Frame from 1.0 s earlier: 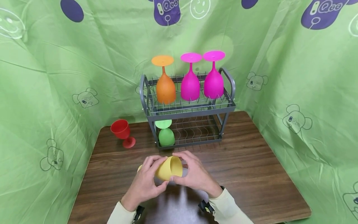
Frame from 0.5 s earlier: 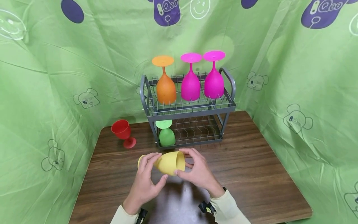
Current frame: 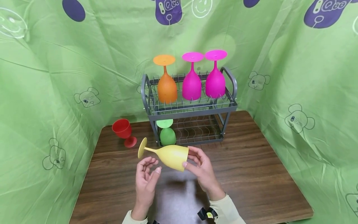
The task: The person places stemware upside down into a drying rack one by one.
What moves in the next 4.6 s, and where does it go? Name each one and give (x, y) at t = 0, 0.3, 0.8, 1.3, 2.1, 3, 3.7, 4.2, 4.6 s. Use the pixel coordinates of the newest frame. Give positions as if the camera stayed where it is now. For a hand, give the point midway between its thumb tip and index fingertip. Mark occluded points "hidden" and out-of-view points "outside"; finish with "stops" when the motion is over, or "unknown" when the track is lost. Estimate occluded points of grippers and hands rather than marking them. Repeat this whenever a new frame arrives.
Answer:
yellow plastic wine glass: (169, 156) (170, 157) (169, 159) (170, 159) (171, 154) (177, 144) (184, 134) (185, 130) (186, 130)
left hand: (154, 165) (160, 162) (163, 162) (165, 162) (166, 158) (175, 147) (182, 135) (183, 130) (184, 131)
right hand: (184, 157) (185, 158) (183, 161) (183, 163) (197, 145) (235, 108) (231, 93) stops

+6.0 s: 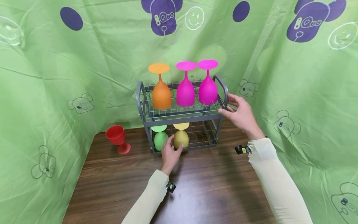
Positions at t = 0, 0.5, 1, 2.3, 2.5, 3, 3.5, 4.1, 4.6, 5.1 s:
red plastic wine glass: (117, 138) (117, 138) (117, 138) (117, 137) (116, 137) (116, 138) (118, 140) (124, 145) (140, 153) (167, 167)
left hand: (177, 141) (159, 144) (133, 144) (112, 140) (112, 140) (112, 139) (113, 141) (119, 147) (135, 156) (163, 171)
right hand: (223, 102) (225, 110) (220, 130) (207, 162) (207, 163) (207, 164) (205, 165) (204, 164) (197, 166) (184, 169)

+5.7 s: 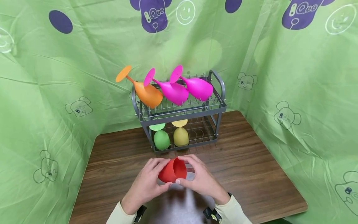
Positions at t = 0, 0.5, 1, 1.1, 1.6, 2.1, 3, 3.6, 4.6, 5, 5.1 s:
red plastic wine glass: (171, 171) (174, 173) (175, 168) (175, 167) (176, 160) (177, 157) (173, 159) (180, 152) (198, 137) (199, 133) (199, 129)
left hand: (169, 174) (173, 177) (172, 171) (170, 168) (166, 165) (165, 164) (168, 161) (177, 153) (196, 139) (197, 132) (198, 130)
right hand: (176, 171) (178, 173) (181, 169) (182, 167) (190, 160) (190, 159) (186, 163) (198, 153) (224, 102) stops

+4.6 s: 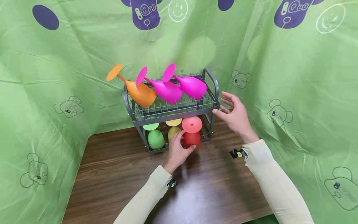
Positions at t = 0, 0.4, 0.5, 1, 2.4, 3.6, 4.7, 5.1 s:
red plastic wine glass: (192, 137) (193, 132) (193, 129) (195, 126) (195, 130) stops
left hand: (190, 138) (192, 132) (192, 129) (193, 127) (195, 135) (121, 107) (122, 80) (126, 78)
right hand: (218, 101) (217, 101) (217, 100) (214, 98) (215, 97) (219, 110) (217, 99) (216, 97)

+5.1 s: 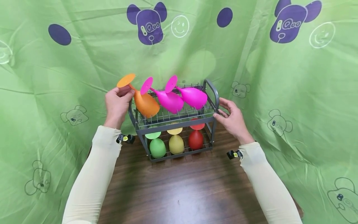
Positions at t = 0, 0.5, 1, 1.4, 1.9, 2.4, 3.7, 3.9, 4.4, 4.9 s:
orange plastic wine glass: (146, 103) (149, 104) (151, 104) (152, 105) stops
left hand: (131, 88) (136, 87) (142, 89) (145, 95) (145, 95) (145, 95) (144, 97) (153, 97) (179, 96) (184, 93)

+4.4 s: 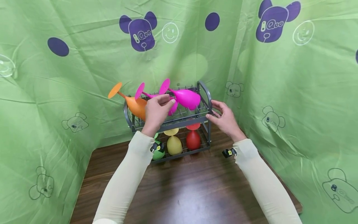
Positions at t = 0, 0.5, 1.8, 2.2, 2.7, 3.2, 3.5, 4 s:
magenta plastic wine glass: (187, 98) (188, 98) (192, 98) stops
left hand: (171, 97) (176, 95) (184, 89) (188, 87) (190, 87) (190, 91) (187, 89) (164, 87)

